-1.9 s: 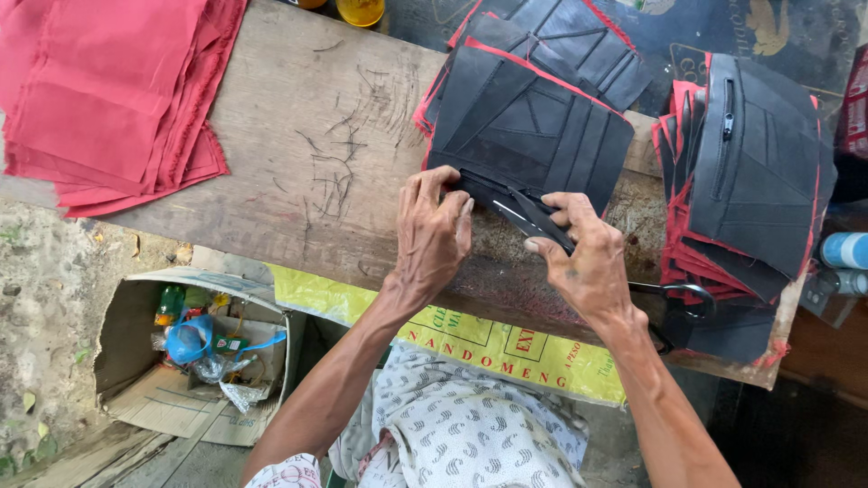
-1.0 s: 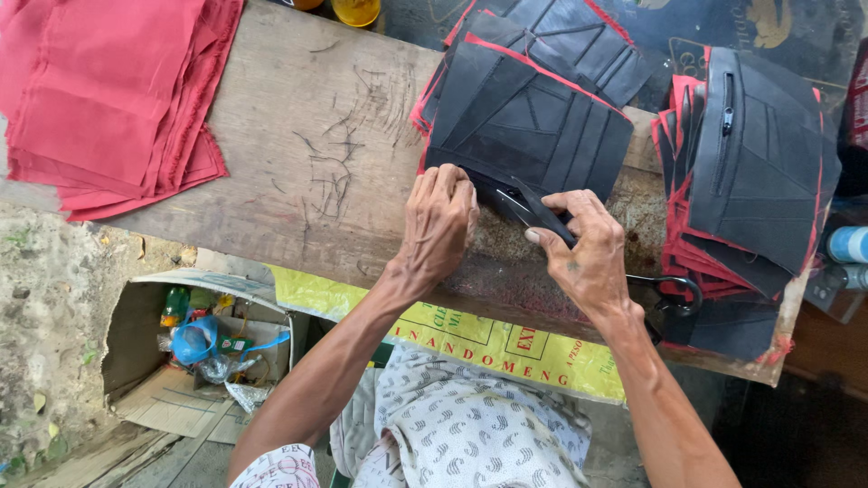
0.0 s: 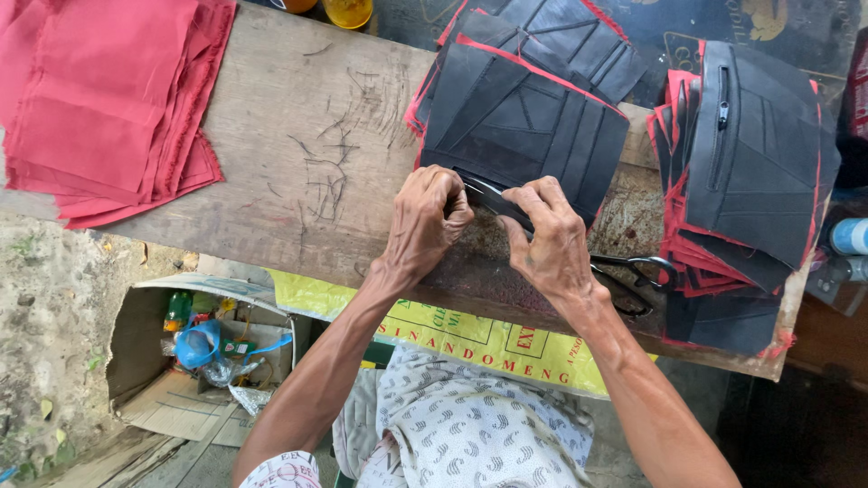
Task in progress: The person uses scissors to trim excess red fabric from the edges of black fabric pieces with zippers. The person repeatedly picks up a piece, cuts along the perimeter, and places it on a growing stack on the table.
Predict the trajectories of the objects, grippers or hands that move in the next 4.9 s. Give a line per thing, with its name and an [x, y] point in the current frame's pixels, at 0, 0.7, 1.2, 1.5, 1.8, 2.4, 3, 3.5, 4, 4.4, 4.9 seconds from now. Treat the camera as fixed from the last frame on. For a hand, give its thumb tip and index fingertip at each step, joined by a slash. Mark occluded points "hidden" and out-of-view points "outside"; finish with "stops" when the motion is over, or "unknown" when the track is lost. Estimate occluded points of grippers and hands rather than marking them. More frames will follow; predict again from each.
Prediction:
large black scissors: [545, 237] [568, 241] [572, 245] [563, 242] [551, 235] [533, 237] [604, 258] [613, 254] [699, 299] [662, 311] [615, 305]
black zippered panel with red lining: [522, 130] [522, 134] [518, 135] [517, 135] [519, 137] [520, 141] [519, 143] [548, 136] [734, 150] stops
black zippered panel with red lining: [491, 30] [491, 30] [491, 30] [491, 30] [491, 30] [491, 30] [491, 30] [512, 76] [532, 118] [532, 114] [498, 160]
left hand: [462, 204]/[451, 199] [444, 212]/[434, 209] [451, 204]/[438, 182] [444, 197]/[438, 194] [442, 190]/[435, 187] [441, 195]/[433, 191] [387, 184]/[387, 159] [401, 156]/[387, 130] [467, 91]/[418, 47] [466, 93]/[433, 66] [423, 142]/[400, 114]
right hand: [502, 222]/[507, 193] [521, 215]/[525, 194] [515, 221]/[526, 194] [508, 222]/[518, 196] [496, 224]/[503, 196] [483, 218]/[485, 194] [595, 200]/[605, 192] [605, 221]/[613, 202] [729, 251]/[739, 238] [663, 260]/[671, 239] [598, 261]/[603, 239]

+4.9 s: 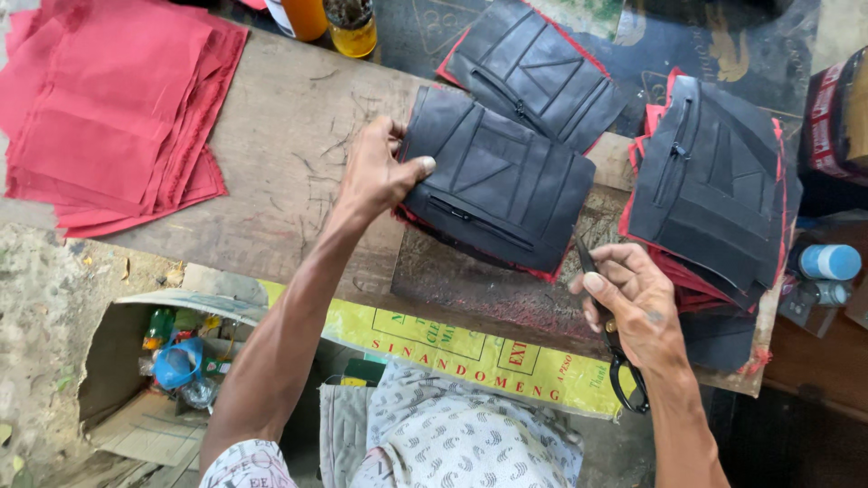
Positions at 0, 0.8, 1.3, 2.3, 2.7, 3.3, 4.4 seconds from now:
large black scissors: [606, 319] [536, 262] [525, 258] [537, 259] [532, 255] [527, 256] [516, 250]
left hand: [425, 160]/[405, 133] [432, 220]/[428, 217] [432, 223]/[424, 218] [428, 218]/[420, 230] [415, 213]/[407, 215] stops
right hand: [591, 276]/[595, 256] [486, 247]/[493, 222] [473, 244]/[478, 219] [484, 244]/[497, 218] [474, 244]/[484, 215] [472, 242]/[485, 214] [459, 238]/[462, 210]

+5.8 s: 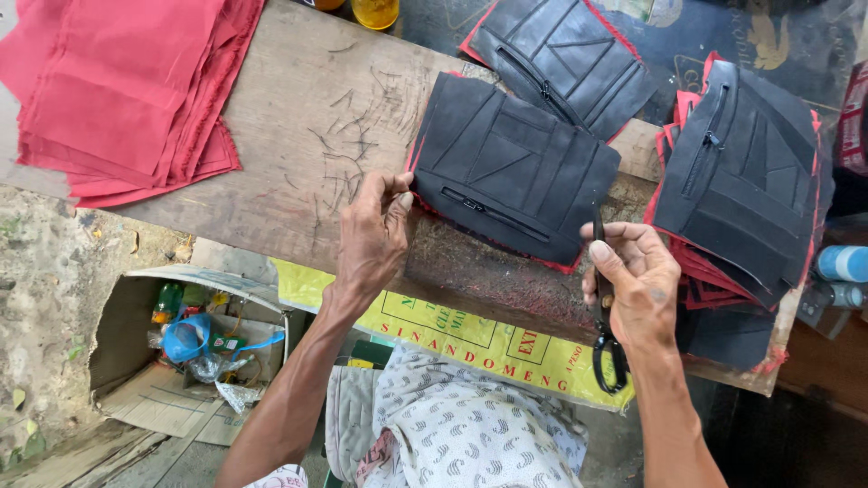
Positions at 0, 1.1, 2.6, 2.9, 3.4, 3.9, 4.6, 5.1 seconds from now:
large black scissors: [602, 291] [838, 377] [849, 361] outside [828, 261] [829, 266] [759, 317] [616, 292]
black zippered panel with red lining: [515, 168] [800, 135] [801, 231] outside [813, 149] [783, 121] stops
black zippered panel with red lining: [560, 61] [560, 61] [560, 61] [560, 61] [560, 61] [599, 80] [534, 184] [520, 175]
stack of black and red panels: [738, 211] [738, 211] [772, 255] outside [785, 169] [767, 142] stops
left hand: [406, 191]/[403, 186] [677, 75]/[679, 51] [750, 196]/[709, 170] [809, 126]/[792, 107] [753, 139]/[706, 77] [573, 44]/outside [438, 126]/[421, 87] [458, 242]/[443, 219]
right hand: [595, 246]/[602, 233] outside/[861, 319] outside/[855, 290] outside [855, 203]/[832, 191] outside [764, 262]/[761, 234] [568, 276]/[586, 240]

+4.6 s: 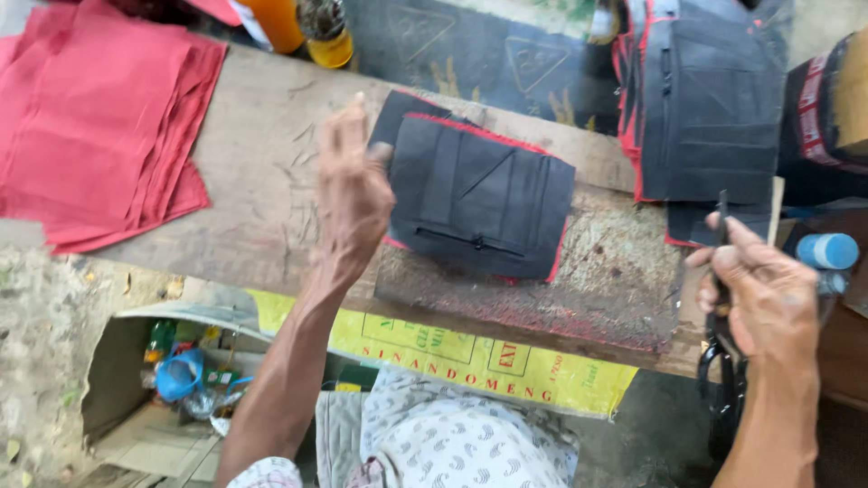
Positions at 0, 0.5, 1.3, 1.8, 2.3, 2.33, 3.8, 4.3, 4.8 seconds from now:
large black scissors: [722, 305] [580, 292] [516, 284] [508, 283] [515, 285] [524, 288] [647, 249] [707, 256] [692, 261]
black zippered panel with red lining: [480, 197] [466, 190] [471, 194] [472, 195] [474, 195] [474, 195] [558, 152] [663, 118] [663, 118]
black zippered panel with diagonal seams: [396, 119] [396, 119] [396, 119] [396, 119] [396, 119] [396, 119] [396, 119] [457, 182] [473, 196]
left hand: [387, 151]/[368, 118] [423, 257]/[407, 236] [415, 252]/[405, 251] [417, 253]/[407, 252] [402, 247]/[397, 251] [387, 243]/[383, 249] [387, 229]/[375, 210] [366, 196]/[361, 173] [393, 213]/[390, 196]
right hand: [718, 251]/[714, 225] [534, 281]/[548, 245] [464, 275]/[465, 250] [456, 271]/[458, 248] [467, 261]/[469, 247] [477, 258]/[480, 245] [665, 214]/[652, 200] [741, 193]/[731, 183] [728, 202]/[719, 186]

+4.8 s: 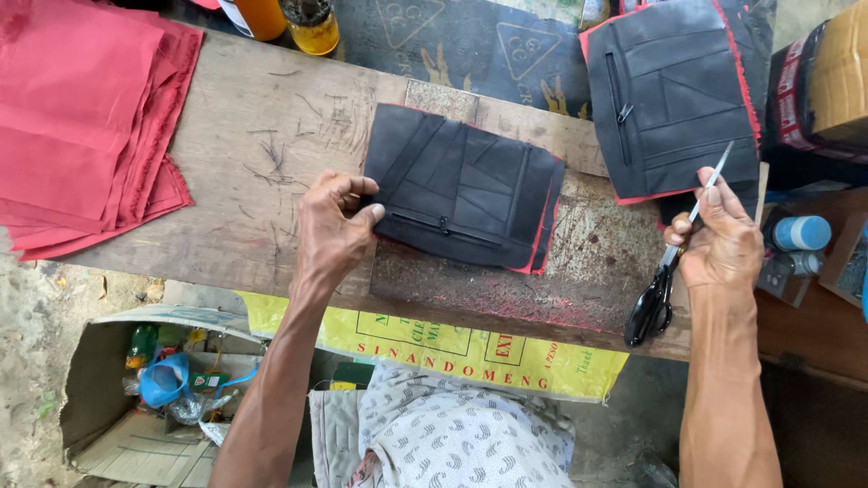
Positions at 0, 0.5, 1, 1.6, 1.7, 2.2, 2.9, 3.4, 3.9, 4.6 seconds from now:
large black scissors: [678, 247] [673, 273] [547, 283] [525, 280] stops
left hand: [380, 207]/[376, 189] [359, 222]/[360, 199] [408, 245]/[401, 238] [388, 240]/[391, 219] [397, 238]/[403, 220] [387, 266]/[406, 233] [397, 244]/[408, 229] [380, 254]/[382, 241] [399, 247]/[405, 232] [402, 238]/[399, 228]
right hand: [714, 188]/[704, 173] [664, 225]/[661, 197] [491, 267]/[499, 240] [469, 270]/[476, 243] [470, 269]/[477, 244] [468, 269]/[476, 243] stops

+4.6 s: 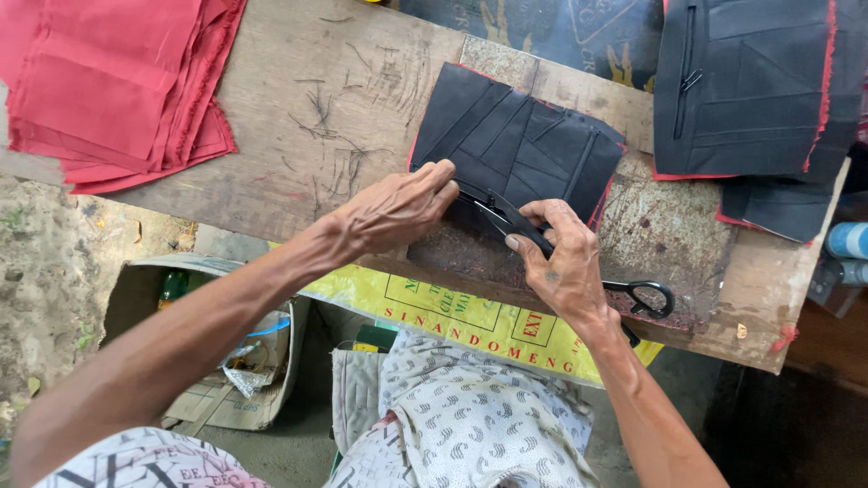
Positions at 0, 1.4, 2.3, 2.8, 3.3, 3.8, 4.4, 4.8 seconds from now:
large black scissors: [566, 264] [564, 263] [539, 261] [533, 261] [535, 264] [558, 267] [551, 264] [535, 259]
left hand: [437, 204]/[435, 193] [416, 214]/[422, 200] [441, 220]/[437, 215] [441, 221]/[435, 219] [439, 221]/[434, 222] [417, 210]/[431, 197] [426, 200]/[426, 191] [417, 184]/[419, 183]
right hand: [509, 238]/[524, 212] [508, 238]/[521, 214] [487, 241]/[492, 212] [483, 237]/[490, 210] [483, 234]/[485, 218] [498, 245]/[511, 219] [492, 245]/[502, 217] [480, 244]/[486, 215]

